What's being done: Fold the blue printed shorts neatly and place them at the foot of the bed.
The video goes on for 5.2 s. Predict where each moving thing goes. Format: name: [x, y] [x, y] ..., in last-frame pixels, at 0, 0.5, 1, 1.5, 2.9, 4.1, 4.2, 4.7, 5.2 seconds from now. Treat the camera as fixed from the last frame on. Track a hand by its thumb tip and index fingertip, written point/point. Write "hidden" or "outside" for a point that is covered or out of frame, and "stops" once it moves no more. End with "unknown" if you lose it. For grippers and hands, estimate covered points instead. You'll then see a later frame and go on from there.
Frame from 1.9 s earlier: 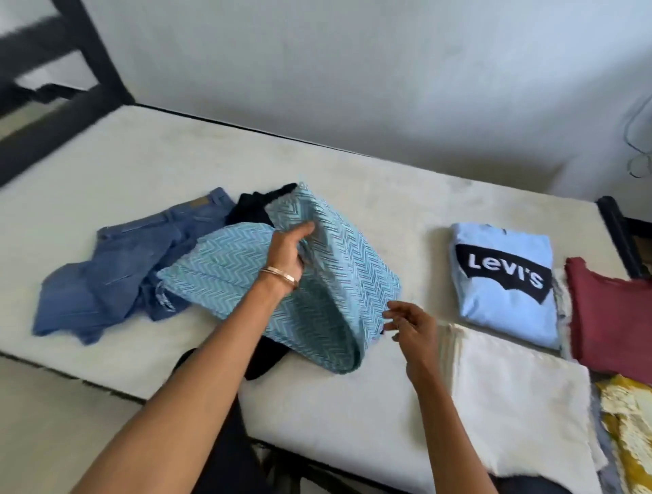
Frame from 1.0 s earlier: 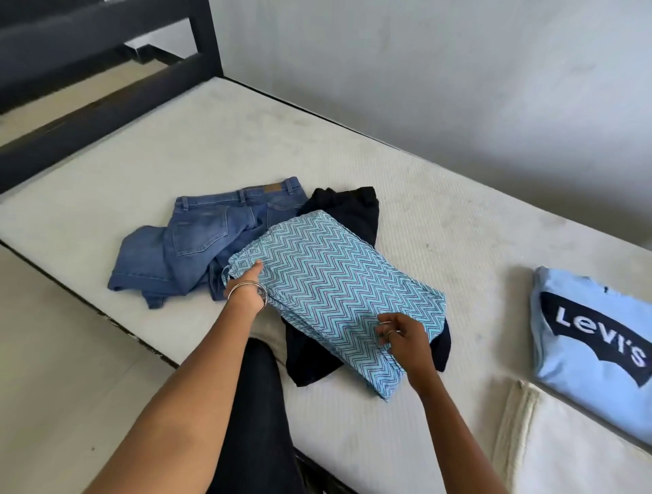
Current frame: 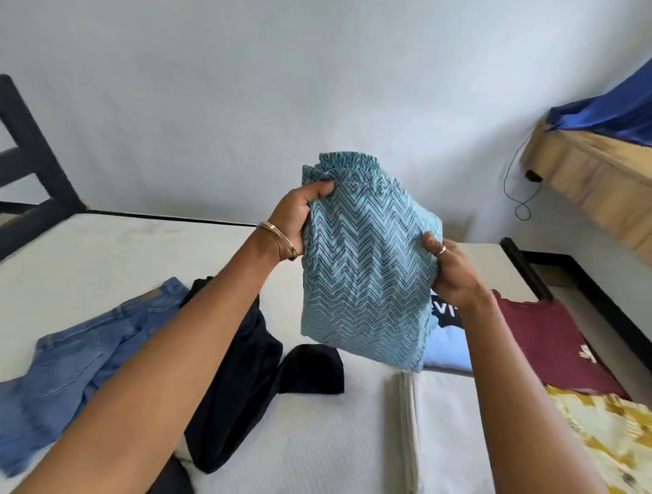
blue chevron-print shorts: [369, 263] [359, 258] [333, 368] [335, 359] [333, 354] [453, 378] [475, 388] [483, 426] [466, 414]
left hand: [333, 194]/[348, 201] [315, 202]/[315, 185] [287, 442]/[297, 422] [307, 391]/[308, 379] [311, 340]/[286, 322] [405, 345]/[398, 328] [423, 342]/[412, 328] [433, 429]/[404, 426] [453, 472]/[441, 425]
right hand: [415, 239]/[405, 237] [398, 220]/[405, 204] [389, 404]/[374, 390] [394, 377]/[390, 366] [346, 337]/[367, 315] [499, 363]/[494, 342] [518, 362]/[518, 335] [517, 437]/[544, 436] [452, 435]/[461, 402]

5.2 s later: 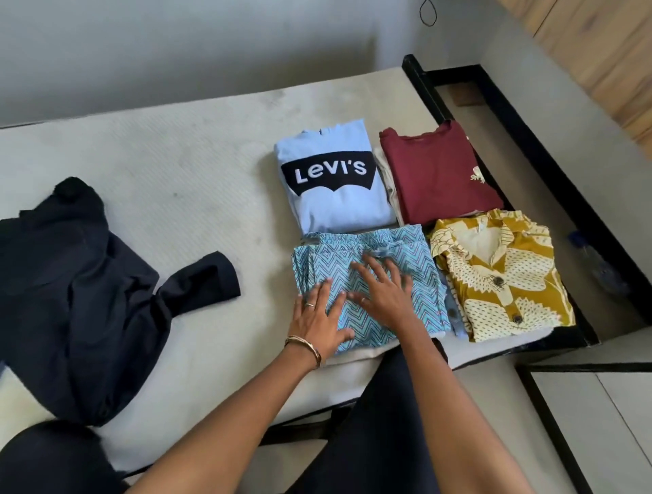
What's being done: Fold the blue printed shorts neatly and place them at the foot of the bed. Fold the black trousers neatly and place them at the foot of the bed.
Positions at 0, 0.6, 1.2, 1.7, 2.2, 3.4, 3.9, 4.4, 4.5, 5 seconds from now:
black trousers: [81, 300] [89, 301] [131, 287] [214, 333] [230, 329] [218, 258] [166, 132] [161, 167] [153, 169] [75, 120]
left hand: [351, 329]/[340, 291] [211, 308]/[208, 295] [122, 343]/[85, 305] [170, 352]/[173, 364] [116, 315]/[117, 318] [43, 198]/outside outside outside unknown
right hand: [350, 298]/[357, 263] [291, 287]/[292, 272] [109, 287]/[126, 286] [168, 340]/[183, 289] [131, 345]/[126, 298] [188, 142]/[205, 132] outside outside unknown

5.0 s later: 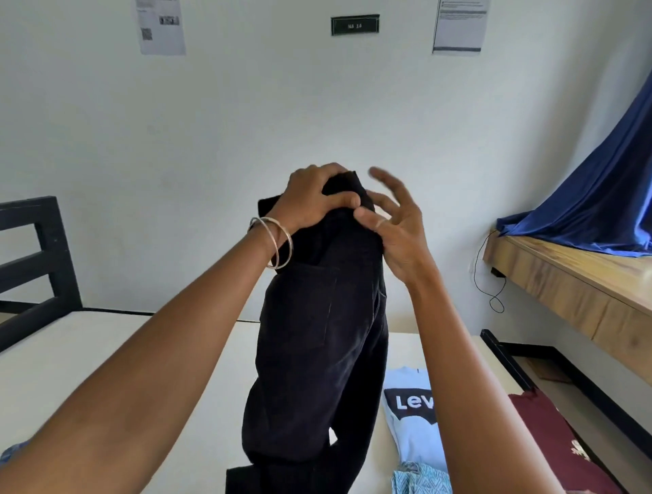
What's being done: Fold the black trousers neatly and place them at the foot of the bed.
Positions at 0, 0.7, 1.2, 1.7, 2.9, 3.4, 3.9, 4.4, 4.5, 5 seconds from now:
black trousers: [318, 336] [288, 316] [282, 326] [298, 373] [259, 463] [210, 472] [203, 463] [205, 459] [204, 459] [229, 454]
left hand: [365, 197]/[351, 173] [305, 116]/[292, 111] [266, 117]/[252, 116] [204, 213]/[193, 222] [167, 424]/[165, 441] [89, 478]/outside outside outside outside outside
right hand: [361, 219]/[372, 182] [337, 328]/[328, 333] [340, 339]/[348, 353] [359, 356]/[361, 355] outside outside outside [307, 486]/[330, 478] [324, 477]/[346, 491] [350, 478]/[358, 429]

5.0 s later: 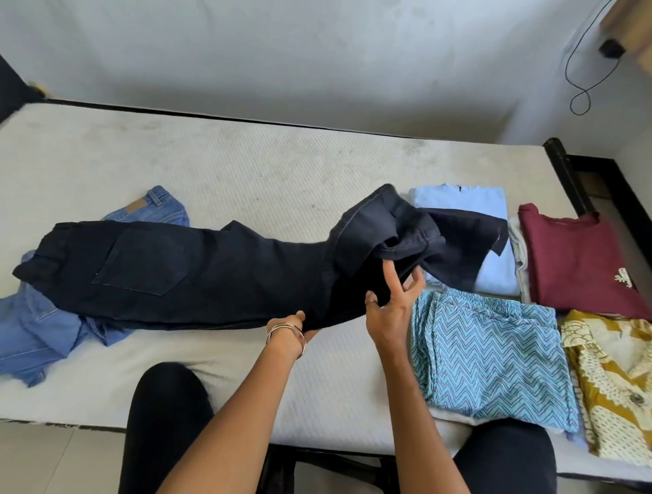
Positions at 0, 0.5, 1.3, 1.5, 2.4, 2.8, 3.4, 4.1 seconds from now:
black trousers: [244, 275] [244, 285] [269, 294] [271, 293] [270, 295] [263, 290] [199, 282] [175, 283]
left hand: [307, 318]/[299, 321] [375, 303]/[356, 278] [413, 335]/[451, 318] [412, 356]/[440, 333] [336, 354]/[362, 323] [371, 351]/[378, 319] [246, 244]/[245, 237] [107, 280]/[74, 290]
right hand: [376, 301]/[391, 260] [428, 315]/[447, 303] [478, 341]/[482, 342] [492, 332]/[477, 348] [463, 328]/[474, 332] [426, 319]/[436, 319] [323, 279]/[317, 270] [257, 299]/[277, 297]

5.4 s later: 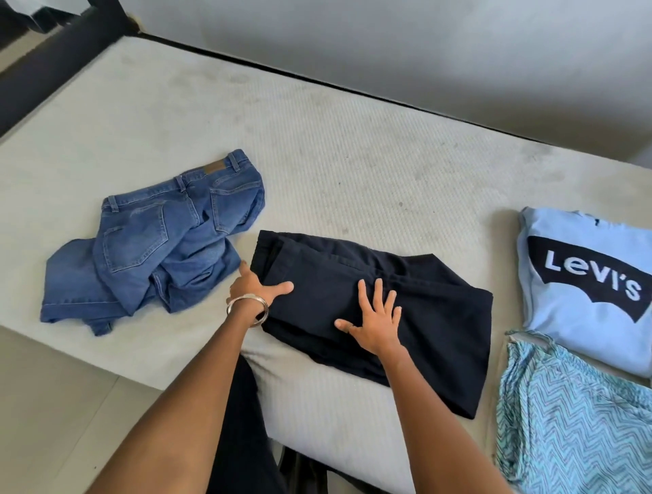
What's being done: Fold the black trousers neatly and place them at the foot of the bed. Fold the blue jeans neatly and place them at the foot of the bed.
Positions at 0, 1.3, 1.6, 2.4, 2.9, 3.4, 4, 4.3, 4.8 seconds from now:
black trousers: [372, 311] [429, 333] [430, 327] [418, 352] [504, 373] [618, 436] [576, 404] stops
left hand: [295, 284]/[249, 268] [412, 339]/[418, 303] [413, 360]/[416, 312] [387, 352]/[399, 362] [397, 306]/[449, 329] [603, 434]/[555, 386] [570, 450]/[573, 400] [547, 424]/[554, 384] [233, 313]/[238, 301]
right hand: [336, 321]/[363, 282] [477, 339]/[506, 327] [433, 347]/[449, 319] [456, 371]/[482, 386] [621, 404]/[617, 372] outside [605, 459]/[631, 421] [617, 444]/[633, 425] [360, 334]/[348, 321]

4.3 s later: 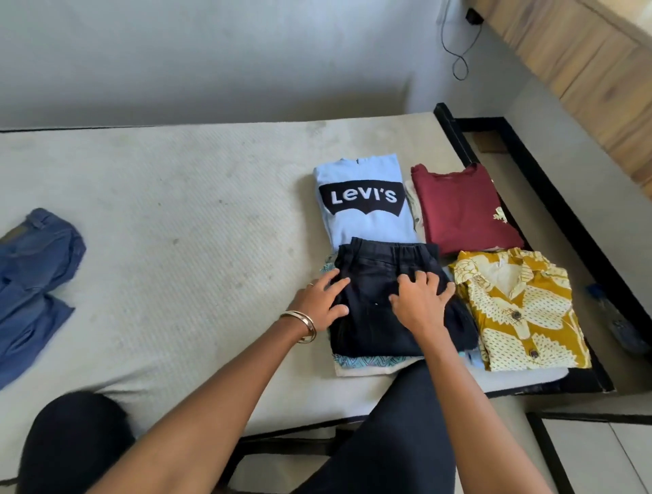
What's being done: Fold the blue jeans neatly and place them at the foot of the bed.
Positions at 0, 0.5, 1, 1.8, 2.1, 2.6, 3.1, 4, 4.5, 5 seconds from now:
blue jeans: [33, 290] [33, 290] outside [33, 313] [85, 307] [159, 287] [183, 282] [104, 116] [49, 88] outside
left hand: [346, 306]/[346, 278] [59, 353]/[64, 341] outside [167, 324]/[175, 314] [126, 288]/[132, 281] [192, 222]/[190, 211] [218, 213]/[210, 216] outside unknown
right hand: [393, 296]/[401, 279] [190, 312]/[179, 308] [114, 334]/[103, 332] [204, 246]/[224, 254] [235, 265]/[261, 236] [297, 272]/[324, 267] [301, 264]/[312, 259] outside unknown

